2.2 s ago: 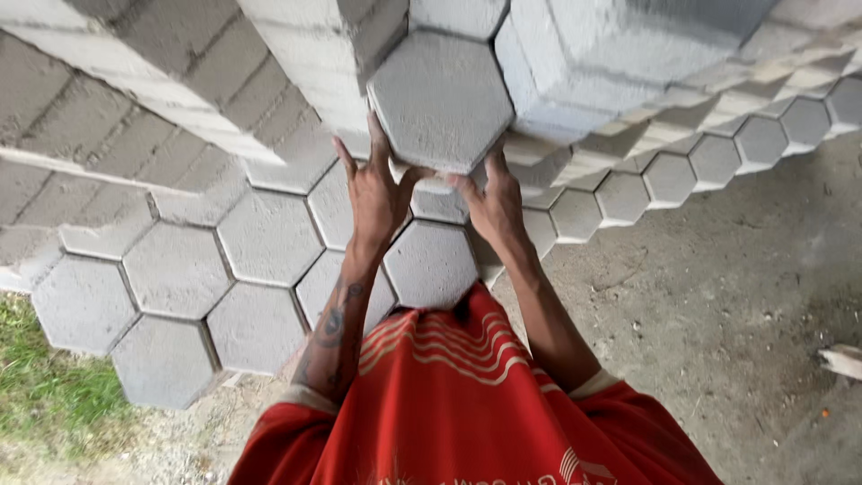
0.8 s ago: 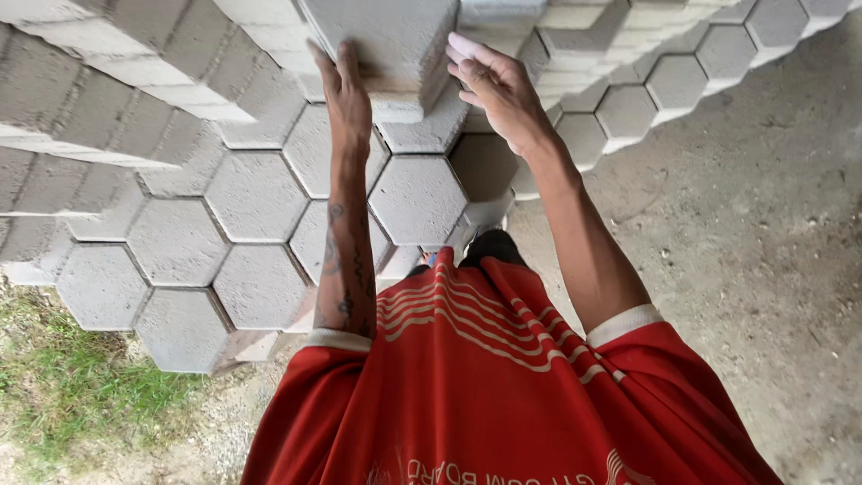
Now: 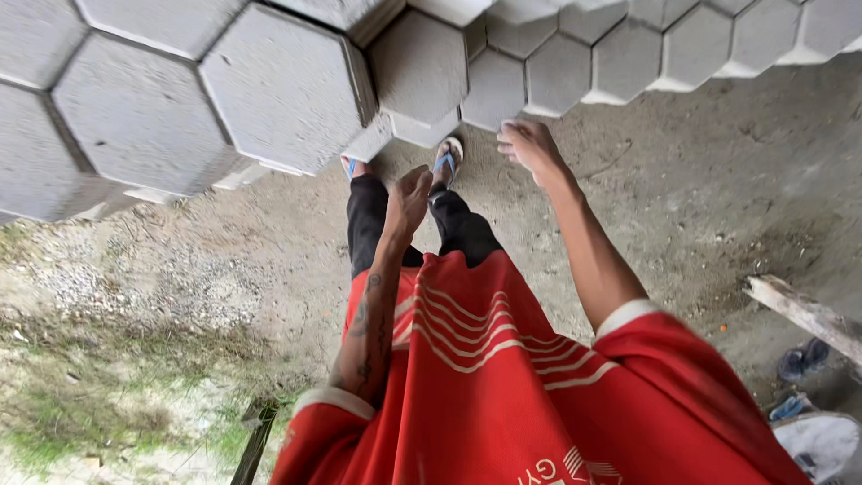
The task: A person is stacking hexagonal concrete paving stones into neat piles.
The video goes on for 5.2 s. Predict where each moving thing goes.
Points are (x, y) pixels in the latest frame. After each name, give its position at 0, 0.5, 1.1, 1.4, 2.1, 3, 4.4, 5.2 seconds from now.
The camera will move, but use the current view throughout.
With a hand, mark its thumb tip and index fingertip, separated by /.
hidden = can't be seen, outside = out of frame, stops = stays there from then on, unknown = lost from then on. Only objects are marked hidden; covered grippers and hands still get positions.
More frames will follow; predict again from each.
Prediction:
gray hexagonal paving stone: (419, 65) (419, 65) (427, 100) (424, 101) (447, 126) outside outside hidden
left hand: (425, 179)/(427, 175) (408, 149)/(403, 142) (400, 133)/(386, 126) (390, 126)/(383, 117) (421, 151)/(395, 130) unknown
right hand: (500, 128)/(503, 128) (457, 73)/(458, 86) (469, 93)/(473, 81) (466, 96)/(473, 95) (480, 130)/(494, 103) outside outside (518, 214)/(522, 192)

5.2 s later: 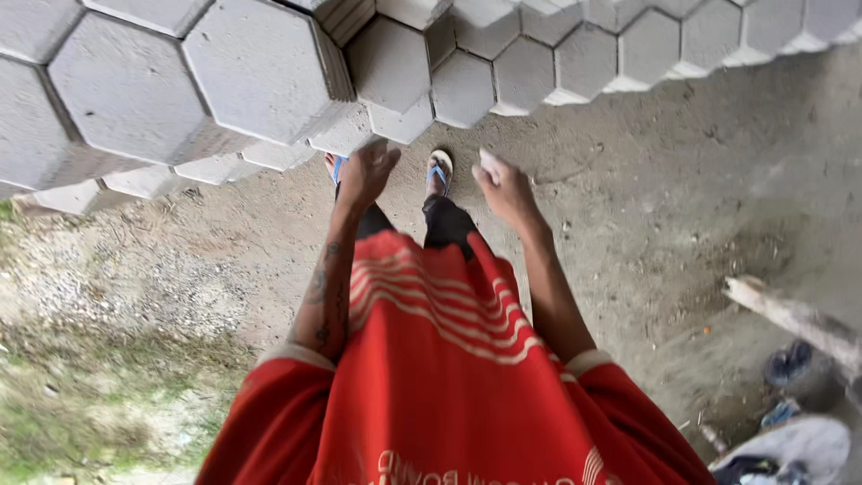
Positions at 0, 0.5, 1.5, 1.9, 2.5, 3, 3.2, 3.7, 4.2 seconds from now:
gray hexagonal paving stone: (391, 63) (391, 63) (398, 85) (394, 90) (402, 87) (398, 83) (398, 83) (407, 102) (427, 150)
left hand: (401, 148)/(389, 138) (409, 155)/(407, 157) (378, 120)/(376, 119) (379, 124)/(384, 124) (379, 116)/(365, 118) (383, 121)/(366, 114) (382, 120)/(364, 111) (392, 124)/(371, 109) (392, 178)/(359, 149)
right hand: (471, 168)/(476, 151) (452, 107)/(456, 103) (440, 83)/(448, 74) (412, 74)/(413, 36) (428, 80)/(435, 60) (423, 71)/(425, 49) (422, 73)/(425, 49) (422, 91)/(438, 74) (468, 165)/(489, 119)

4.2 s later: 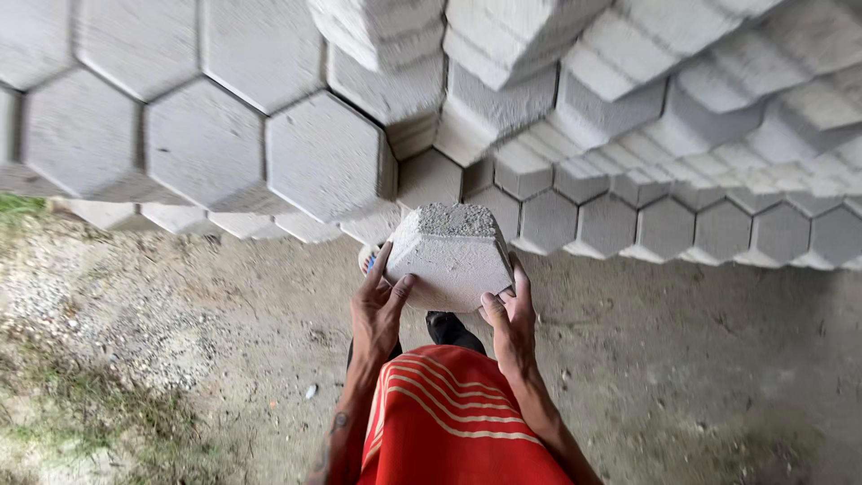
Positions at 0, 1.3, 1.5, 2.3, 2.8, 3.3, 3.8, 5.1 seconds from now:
gray hexagonal paving stone: (450, 263) outside outside hidden hidden hidden hidden outside
gray hexagonal paving stone: (323, 156) (323, 156) (323, 156) (323, 156) (323, 156) (319, 155) (323, 161) (337, 196)
left hand: (409, 278)/(387, 244) outside outside outside (246, 198)/(259, 184) (250, 222)/(262, 206) (134, 179)/(159, 165) (325, 162)/(340, 141)
right hand: (487, 287)/(514, 251) outside outside unknown

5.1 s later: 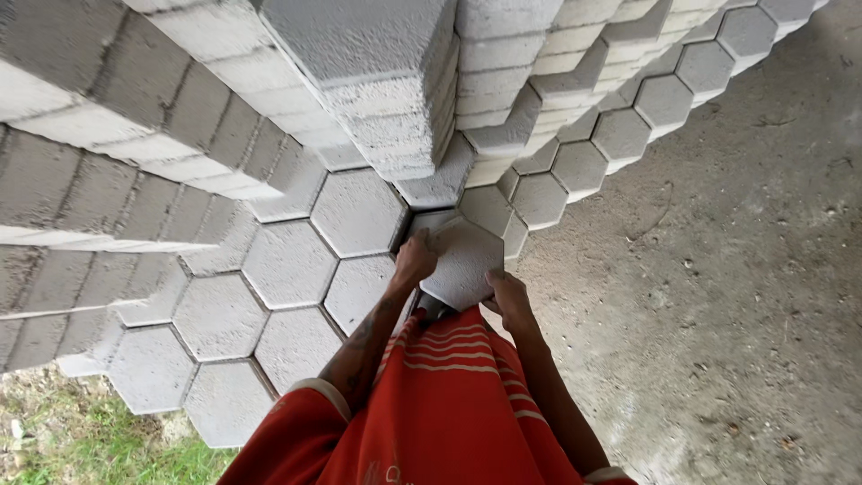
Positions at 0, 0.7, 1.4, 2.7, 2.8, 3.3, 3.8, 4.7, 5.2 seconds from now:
gray hexagonal paving stone: (459, 263) (432, 165) outside hidden hidden hidden hidden hidden hidden
gray hexagonal paving stone: (486, 209) (486, 209) (486, 209) (486, 209) (486, 209) (486, 209) (486, 209) (486, 209) (498, 223)
left hand: (435, 250)/(428, 231) (388, 188)/(336, 138) (350, 120)/(251, 54) (475, 303)/(468, 287) (472, 306)/(465, 290) (464, 271)/(461, 266) (477, 287)/(479, 284) (493, 266)/(491, 268) (485, 256)/(481, 257)
right hand: (487, 269)/(495, 271) (511, 182)/(542, 128) (418, 121)/(457, 41) (505, 308)/(519, 298) (523, 336)/(535, 327) (501, 245)/(500, 236) (504, 186)/(495, 200) (513, 207)/(516, 204) (521, 245)/(523, 250)

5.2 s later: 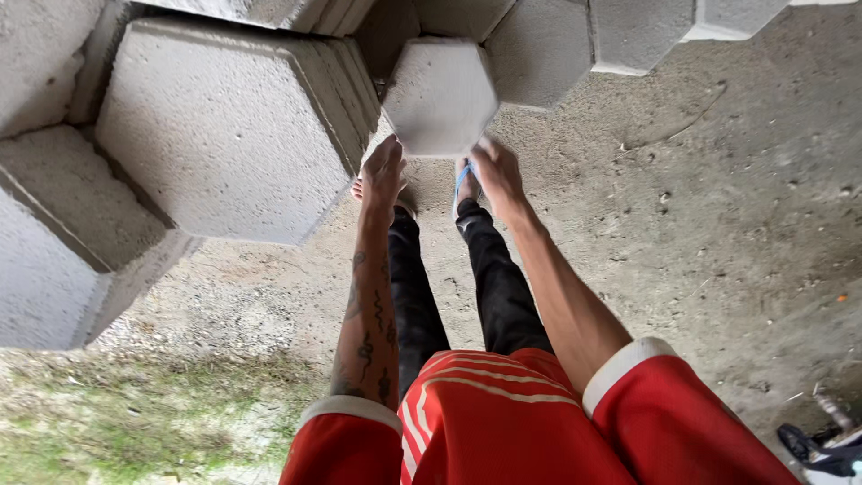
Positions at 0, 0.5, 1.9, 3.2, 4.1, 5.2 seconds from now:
gray hexagonal paving stone: (439, 97) (446, 110) (473, 173) hidden outside outside
left hand: (400, 147)/(398, 139) (412, 168)/(387, 137) (435, 191)/(411, 176) unknown
right hand: (474, 149)/(475, 158) (494, 105)/(509, 60) (507, 176)/(516, 133) unknown

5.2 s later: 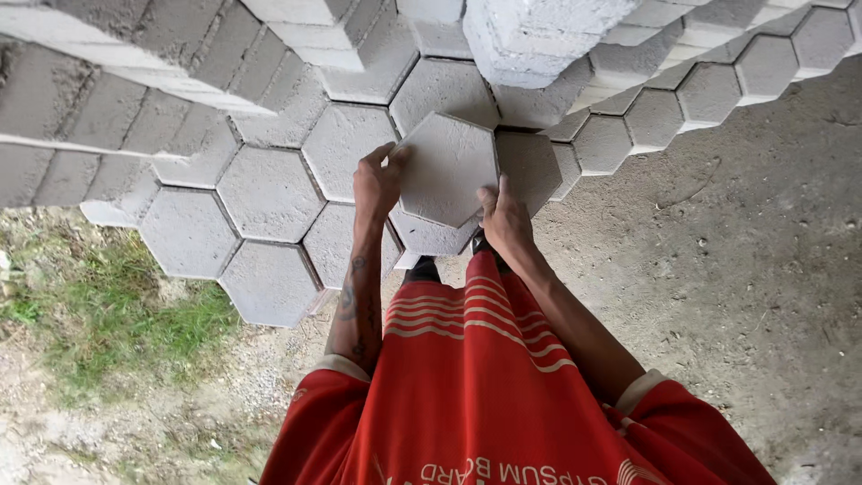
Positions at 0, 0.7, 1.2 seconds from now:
gray hexagonal paving stone: (446, 170) (424, 105) (417, 55)
left hand: (405, 148)/(394, 146) (376, 98)/(371, 86) (375, 100)/(375, 104)
right hand: (481, 188)/(496, 177) (471, 122)/(490, 106) (459, 94)/(454, 111)

